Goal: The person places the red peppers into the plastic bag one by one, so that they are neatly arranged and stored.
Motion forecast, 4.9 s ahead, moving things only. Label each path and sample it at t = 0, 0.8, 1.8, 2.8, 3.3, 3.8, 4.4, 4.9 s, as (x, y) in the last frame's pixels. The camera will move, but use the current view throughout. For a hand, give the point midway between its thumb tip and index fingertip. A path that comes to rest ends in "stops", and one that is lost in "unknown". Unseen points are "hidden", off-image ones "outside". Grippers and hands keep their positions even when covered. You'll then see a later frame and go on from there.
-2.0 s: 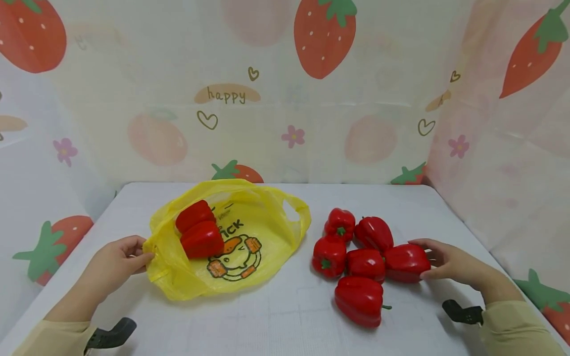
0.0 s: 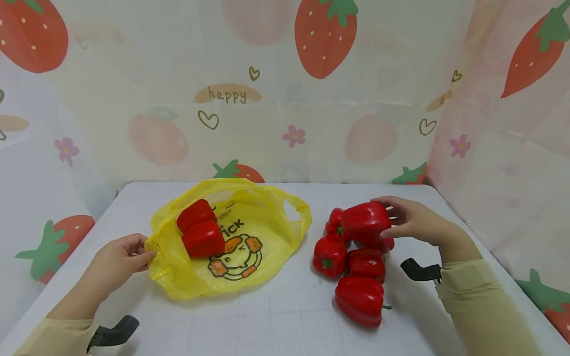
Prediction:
red bell pepper: (366, 222) (305, 222) (261, 215) (238, 217) (236, 219) (228, 219) (225, 217) (222, 216)
right hand: (365, 216) (307, 215) (267, 209) (244, 211) (241, 212) (235, 218) stops

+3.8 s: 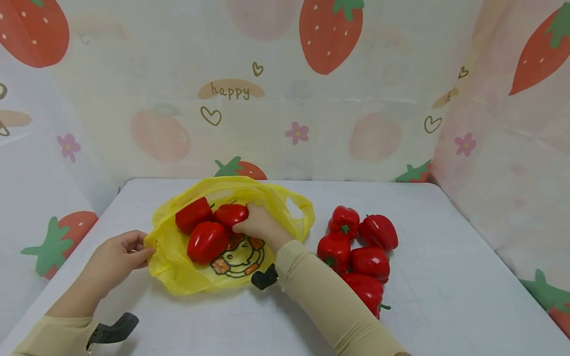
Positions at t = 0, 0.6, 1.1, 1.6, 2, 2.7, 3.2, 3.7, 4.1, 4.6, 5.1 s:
red bell pepper: (231, 217) (227, 215) (224, 213) stops
right hand: (238, 215) (239, 211) (237, 211) (235, 208) (237, 207) (238, 208) (248, 201) (271, 198) (298, 197) (327, 216) (353, 238)

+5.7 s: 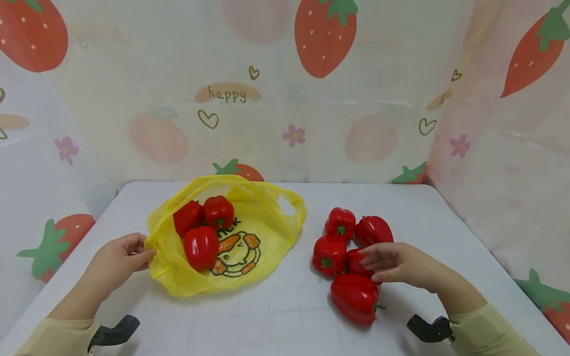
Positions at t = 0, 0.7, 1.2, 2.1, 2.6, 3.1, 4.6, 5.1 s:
red bell pepper: (354, 299) (352, 300) (346, 308) (335, 303) (335, 303) (333, 301) (313, 245) (288, 223)
right hand: (357, 260) (350, 271) (343, 278) (335, 278) (336, 284) (334, 288) (316, 237) (294, 219)

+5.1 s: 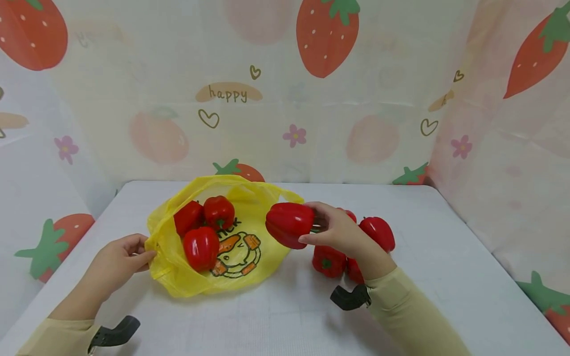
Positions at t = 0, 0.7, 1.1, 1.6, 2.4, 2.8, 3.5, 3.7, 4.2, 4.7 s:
red bell pepper: (289, 224) (260, 215) (251, 211) (248, 210) (250, 216) (251, 223) stops
right hand: (294, 220) (264, 210) (254, 207) (250, 207) (252, 212) (256, 217) (261, 216) (261, 214) (266, 204) (287, 194)

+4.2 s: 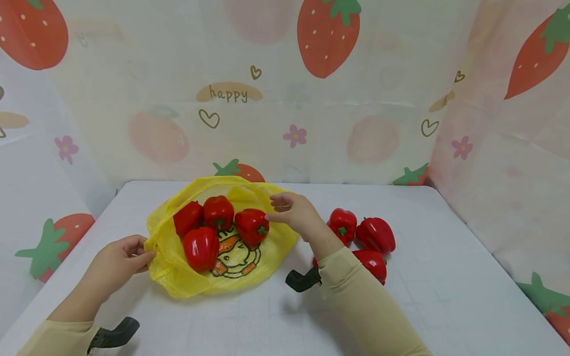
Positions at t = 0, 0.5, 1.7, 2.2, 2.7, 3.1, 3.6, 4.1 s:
right hand: (266, 205) (287, 194) (355, 225) (362, 245) (360, 253) (361, 257) stops

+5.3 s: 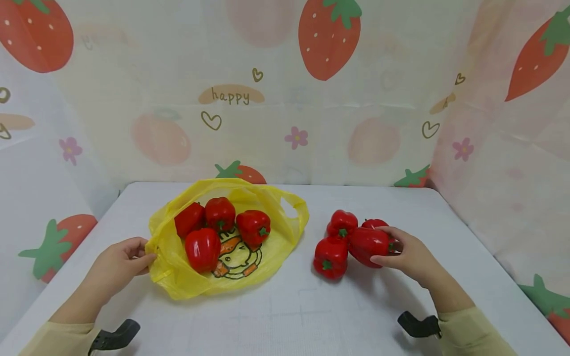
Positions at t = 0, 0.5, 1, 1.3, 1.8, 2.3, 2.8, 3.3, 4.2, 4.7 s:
red bell pepper: (370, 246) (347, 226) (311, 219) (293, 218) (269, 234) (265, 234) (260, 230) (257, 226) stops
right hand: (364, 238) (342, 220) (309, 213) (292, 214) (269, 226) (266, 226) (259, 223) (257, 220) (258, 216) (261, 216)

